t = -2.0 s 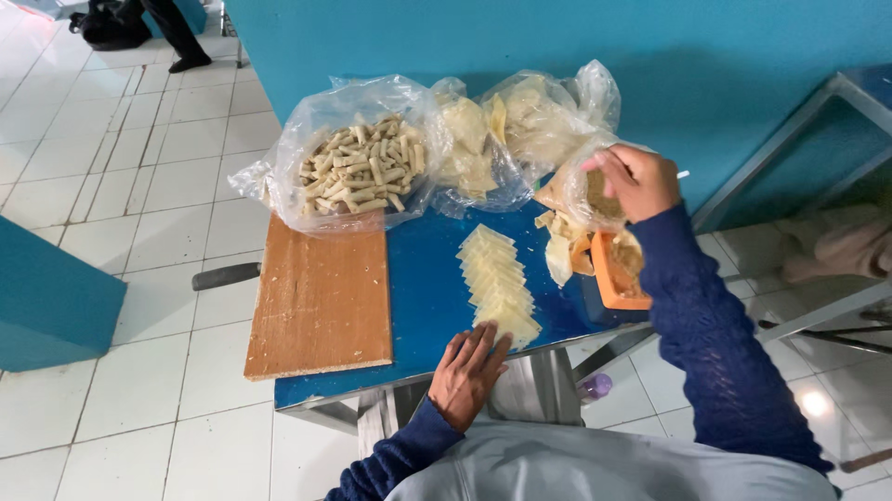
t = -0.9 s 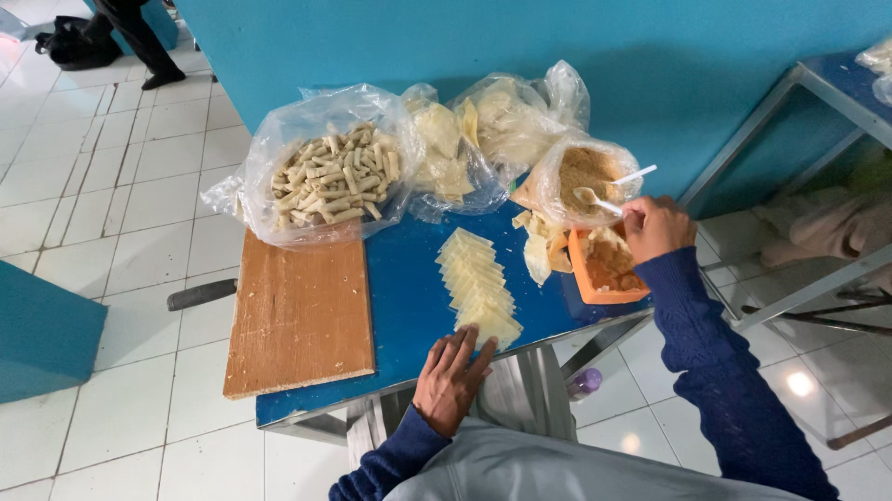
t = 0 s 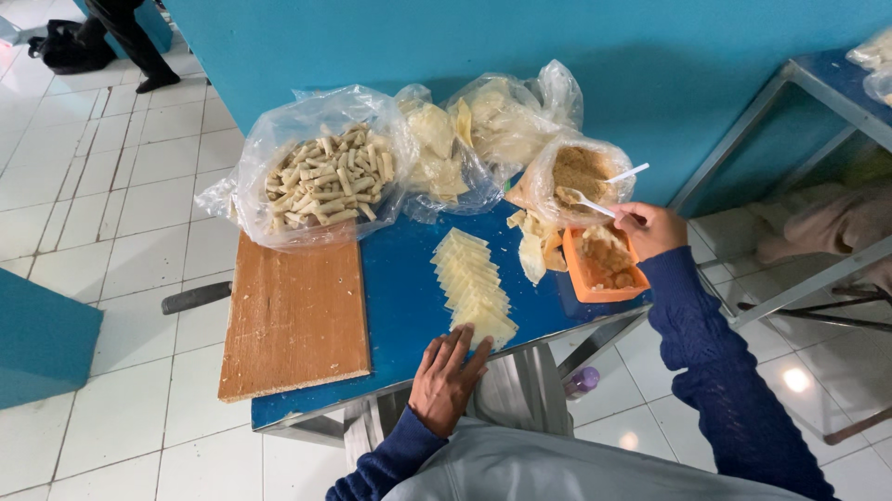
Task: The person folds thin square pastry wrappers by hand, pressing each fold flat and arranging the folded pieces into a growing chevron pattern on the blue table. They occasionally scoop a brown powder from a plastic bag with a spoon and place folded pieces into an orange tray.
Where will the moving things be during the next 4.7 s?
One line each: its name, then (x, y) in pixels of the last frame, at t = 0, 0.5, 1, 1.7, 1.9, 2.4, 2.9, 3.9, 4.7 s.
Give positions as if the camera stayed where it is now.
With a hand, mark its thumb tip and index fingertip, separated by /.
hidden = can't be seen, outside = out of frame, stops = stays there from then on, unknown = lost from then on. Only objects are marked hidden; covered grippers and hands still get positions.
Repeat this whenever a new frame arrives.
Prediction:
small white plastic spoon: (590, 203) (587, 214) (515, 326) (528, 320) (593, 231) (584, 193) stops
left hand: (482, 368)/(488, 337) (466, 353)/(462, 332) (462, 340)/(455, 338) (472, 337)/(465, 331) (478, 343)/(469, 328) (472, 340)/(472, 327) (470, 338)/(470, 325) (472, 323)/(474, 321) (476, 322)/(475, 317)
right hand: (612, 208)/(610, 202) (616, 224)/(609, 216) (549, 327)/(538, 322) (570, 326)/(558, 316) (633, 255)/(623, 243) (540, 307)/(527, 305) (520, 349)/(514, 329) (499, 322)/(492, 315) (495, 324)/(489, 311)

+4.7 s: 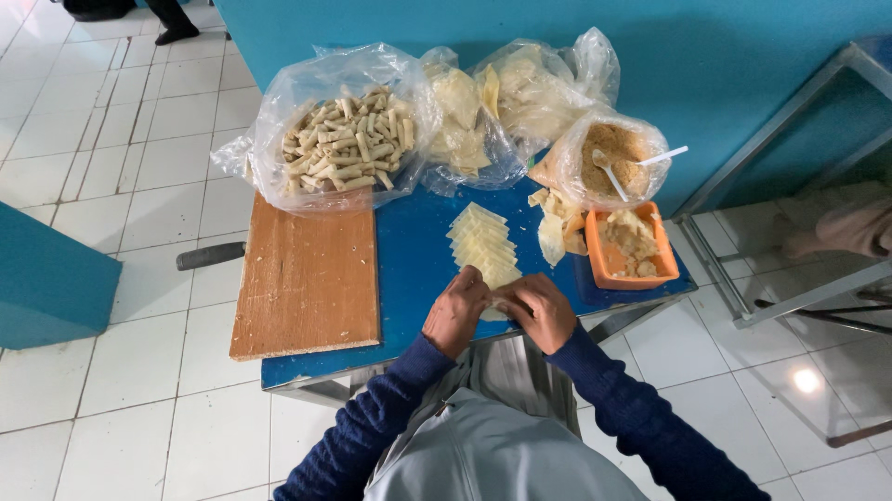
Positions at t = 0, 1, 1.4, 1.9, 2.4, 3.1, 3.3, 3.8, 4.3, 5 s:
small white plastic spoon: (612, 175) (612, 175) (612, 175) (612, 175) (612, 175) (613, 167) (614, 182) (618, 188) (610, 189) (558, 247)
thin square pastry wrapper: (496, 301) (492, 278) (492, 273) hidden hidden hidden hidden hidden hidden hidden
left hand: (487, 301)/(486, 296) (489, 337)/(491, 305) (490, 340)/(494, 304) (497, 339)/(500, 305) (493, 342)/(498, 308) (490, 342)/(495, 309) (489, 341)/(494, 307) (486, 342)/(492, 308) (486, 340)/(493, 308) (475, 314)/(462, 304)
right hand: (506, 304)/(501, 291) (520, 280)/(493, 248) (495, 278)/(484, 255) (464, 121)/(448, 110) (616, 185)/(625, 179) (628, 178)/(639, 169) (628, 184)/(633, 183) (623, 197)/(629, 188) (623, 189)/(623, 189) (592, 260)/(582, 255)

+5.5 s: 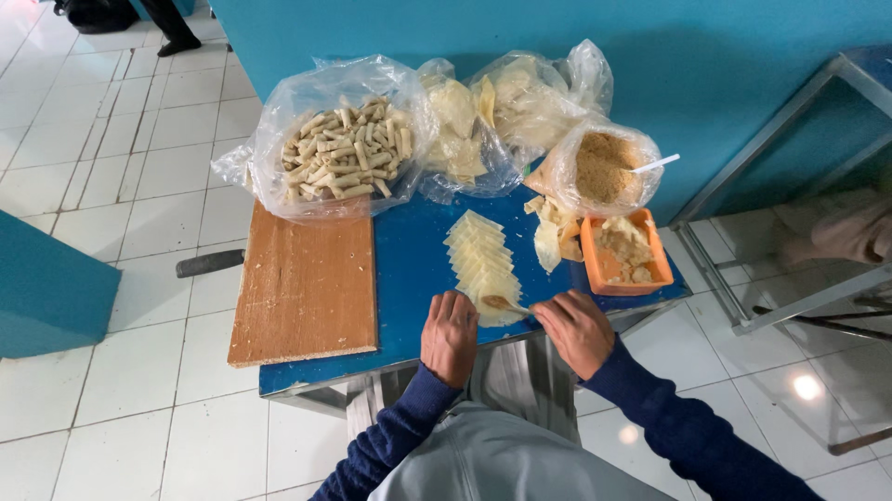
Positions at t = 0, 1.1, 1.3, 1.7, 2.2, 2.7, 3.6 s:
small white plastic spoon: (513, 308) (601, 184) stops
left hand: (473, 315)/(469, 312) (484, 321)/(483, 301) (483, 316)/(482, 299) (480, 316)/(483, 302) (486, 320)/(486, 308) (485, 304)/(485, 301) (488, 302)/(488, 297)
right hand: (542, 318)/(539, 309) (541, 296)/(535, 289) (534, 327)/(530, 320) (512, 328)/(517, 305) (514, 310)/(511, 302) (502, 307)/(501, 301) (500, 304)/(501, 295)

